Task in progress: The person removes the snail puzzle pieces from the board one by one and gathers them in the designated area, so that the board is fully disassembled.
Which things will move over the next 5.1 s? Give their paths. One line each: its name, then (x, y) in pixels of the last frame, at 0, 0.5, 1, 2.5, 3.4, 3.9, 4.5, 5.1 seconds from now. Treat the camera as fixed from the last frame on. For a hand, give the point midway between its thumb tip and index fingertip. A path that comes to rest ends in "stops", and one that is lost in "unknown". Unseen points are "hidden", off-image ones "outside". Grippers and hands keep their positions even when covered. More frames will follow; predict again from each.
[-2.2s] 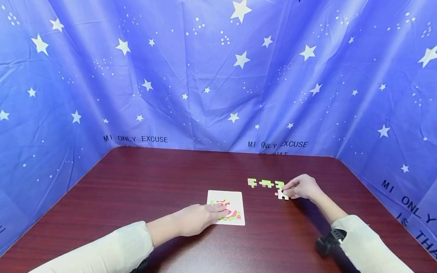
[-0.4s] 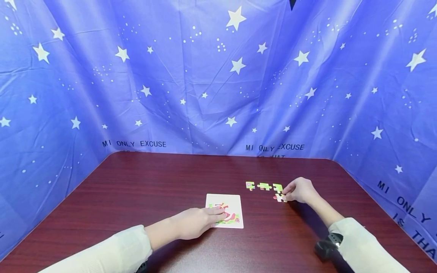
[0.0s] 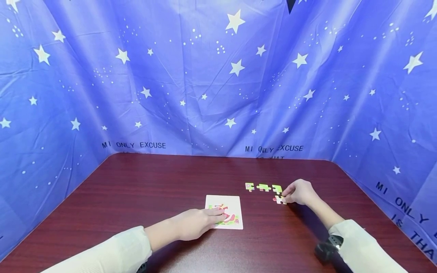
pink and orange puzzle center piece: (224, 210) (224, 210) (224, 210) (224, 211) (228, 207) (240, 203) (258, 202) (265, 199)
right hand: (288, 201) (278, 195) (249, 198) (226, 207) (233, 202) (244, 199) (260, 199) (269, 195)

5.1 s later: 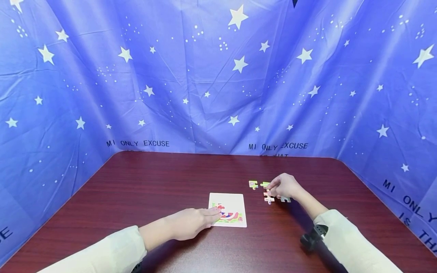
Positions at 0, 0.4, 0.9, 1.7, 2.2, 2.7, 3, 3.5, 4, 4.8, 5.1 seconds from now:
right hand: (273, 194) (273, 193) (274, 194) (260, 193) (243, 197) (232, 202) (226, 203) (220, 204) stops

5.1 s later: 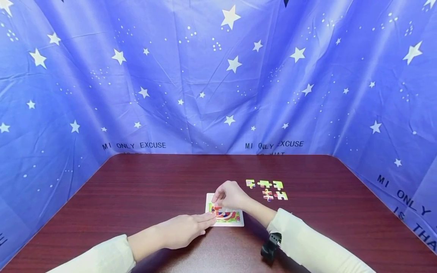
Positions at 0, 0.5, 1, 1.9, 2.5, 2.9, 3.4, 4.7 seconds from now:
green and red puzzle edge piece: (214, 207) (215, 206) (215, 203) (237, 189) (251, 194) (252, 193) (254, 194) hidden
right hand: (219, 205) (218, 205) (218, 201) (240, 189) (254, 193) (256, 193) (258, 193) (247, 198)

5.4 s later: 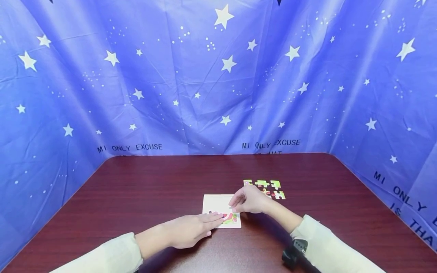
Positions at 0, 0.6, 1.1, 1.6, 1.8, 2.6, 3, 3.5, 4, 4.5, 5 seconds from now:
pink and green puzzle corner piece: (231, 218) (228, 218) (228, 217) (227, 217) (227, 216) (226, 215) (229, 214) (231, 214) (248, 213) (271, 207) (283, 206)
right hand: (235, 211) (230, 219) (231, 219) (231, 218) (231, 217) (231, 216) (233, 212) (237, 210) (251, 209) (275, 205) (287, 204)

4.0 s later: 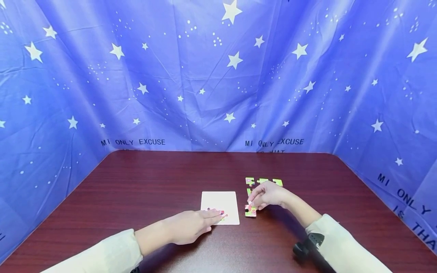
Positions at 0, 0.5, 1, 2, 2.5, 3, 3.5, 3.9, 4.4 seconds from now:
pink and green puzzle corner piece: (251, 211) (274, 206) (286, 205) stops
left hand: (220, 224) (219, 224) (219, 224) (221, 224) (221, 224) (218, 225) (209, 227) stops
right hand: (254, 207) (277, 204) (289, 204) (291, 204) (290, 206) (280, 202) (251, 207) (235, 210) (227, 215)

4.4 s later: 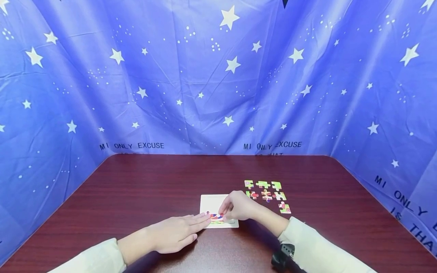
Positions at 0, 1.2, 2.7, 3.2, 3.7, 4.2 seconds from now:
purple and red striped puzzle piece: (218, 218) (220, 219) (270, 210) stops
right hand: (226, 218) (224, 216) (276, 209) stops

